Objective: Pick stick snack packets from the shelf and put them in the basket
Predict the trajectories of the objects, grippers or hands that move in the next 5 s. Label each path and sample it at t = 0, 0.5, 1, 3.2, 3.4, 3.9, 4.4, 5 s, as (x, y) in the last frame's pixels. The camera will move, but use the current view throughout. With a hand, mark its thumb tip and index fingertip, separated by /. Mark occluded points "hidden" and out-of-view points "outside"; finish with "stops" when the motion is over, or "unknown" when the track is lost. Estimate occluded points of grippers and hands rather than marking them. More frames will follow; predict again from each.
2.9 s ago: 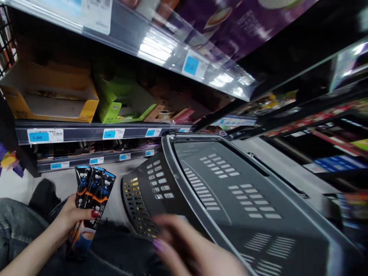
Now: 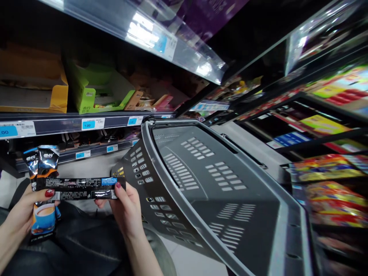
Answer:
black and blue stick packet: (82, 189) (78, 200) (110, 225) hidden hidden hidden hidden hidden
black and blue stick packet: (45, 198) (65, 211) (86, 225) (77, 205) (75, 201) (101, 201) (100, 189) (93, 186)
black and blue stick packet: (33, 176) (54, 196) (76, 218) (63, 201) (63, 198) (75, 213) (73, 203) (41, 188)
right hand: (115, 182)/(105, 188) (126, 195)/(118, 191) (122, 190)/(125, 175) (123, 213)/(122, 210) (80, 191)/(84, 182) (109, 172)/(105, 173) (105, 173)/(99, 169) (115, 172)/(112, 173)

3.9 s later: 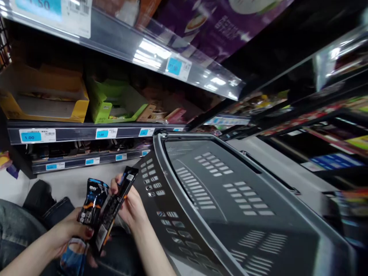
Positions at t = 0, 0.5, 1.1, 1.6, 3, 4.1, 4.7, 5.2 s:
black and blue stick packet: (114, 209) (112, 197) (106, 193) (97, 189) (96, 190) (114, 185) hidden hidden
black and blue stick packet: (87, 219) (84, 209) (58, 190) (40, 183) (42, 184) (79, 216) (83, 216) (85, 214)
left hand: (97, 228)/(100, 216) (99, 224)/(92, 213) (73, 189)/(68, 173) (61, 184)/(52, 170) (62, 183)/(56, 171) (96, 210)/(93, 211) (92, 205)/(93, 202) (95, 201)/(94, 199)
right hand: (122, 182)/(118, 182) (118, 182)/(112, 177) (128, 182)/(125, 182) (125, 189)/(117, 191) (125, 193)/(121, 175) (103, 193)/(104, 193) unknown

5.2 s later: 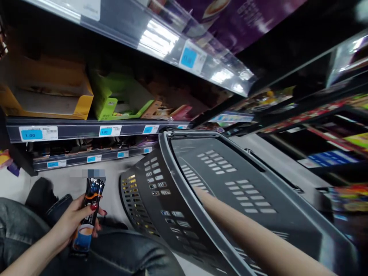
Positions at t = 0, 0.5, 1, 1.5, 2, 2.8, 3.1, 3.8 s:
black and blue stick packet: (89, 215) (93, 212) (104, 209) (109, 196) (100, 195) (103, 194) (103, 196) (117, 207)
black and blue stick packet: hidden hidden (92, 198) (65, 191) (53, 186) (58, 186) (53, 185) hidden
left hand: (99, 202)/(97, 199) (98, 209)/(102, 201) (104, 228)/(101, 202) (83, 191)/(76, 192) (71, 184)/(64, 183) (74, 184)/(69, 185) (73, 189)/(69, 187) unknown

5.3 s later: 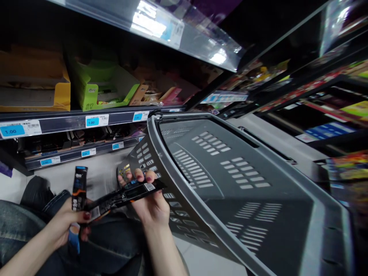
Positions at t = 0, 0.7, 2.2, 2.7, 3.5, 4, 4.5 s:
black and blue stick packet: (122, 199) (98, 182) (193, 161) hidden hidden hidden hidden
black and blue stick packet: (77, 209) (40, 183) (80, 206) (75, 197) (92, 191) (100, 196) (83, 186)
left hand: (93, 217)/(91, 205) (69, 185)/(62, 179) (92, 202)/(90, 196) (88, 205)/(88, 188) (87, 204)/(90, 185) (89, 213)/(81, 217) (65, 183)/(59, 173)
right hand: (158, 187)/(148, 183) (124, 181)/(124, 177) (193, 151)/(190, 159) unknown

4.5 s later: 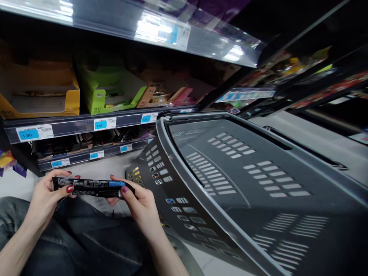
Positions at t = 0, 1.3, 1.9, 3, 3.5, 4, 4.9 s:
black and blue stick packet: (92, 187) (89, 188) (96, 194) (91, 211) (94, 221) (76, 193) (108, 199)
left hand: (76, 184)/(69, 174) (73, 183)/(67, 178) (82, 193)/(80, 183) (93, 209)/(100, 208) (91, 231)/(101, 222) (44, 175)/(45, 173) (88, 193)/(90, 194)
right hand: (120, 184)/(110, 176) (119, 182)/(117, 194) (110, 190)/(112, 187) (93, 227)/(93, 221) (86, 231)/(86, 234) (91, 215)/(95, 213) (139, 187)/(141, 210)

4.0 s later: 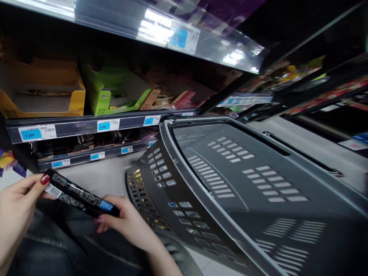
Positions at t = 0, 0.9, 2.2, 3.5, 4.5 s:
black and blue stick packet: (79, 196) (112, 203) (100, 187) (105, 188) (97, 184)
left hand: (47, 177)/(47, 175) (91, 196)/(93, 197) (80, 190)/(78, 170) (81, 191)/(80, 199) (69, 178)/(67, 164)
right hand: (95, 219)/(98, 217) (144, 192)/(147, 215) (135, 179)/(129, 175) (136, 179)/(146, 195) (134, 187)/(131, 182)

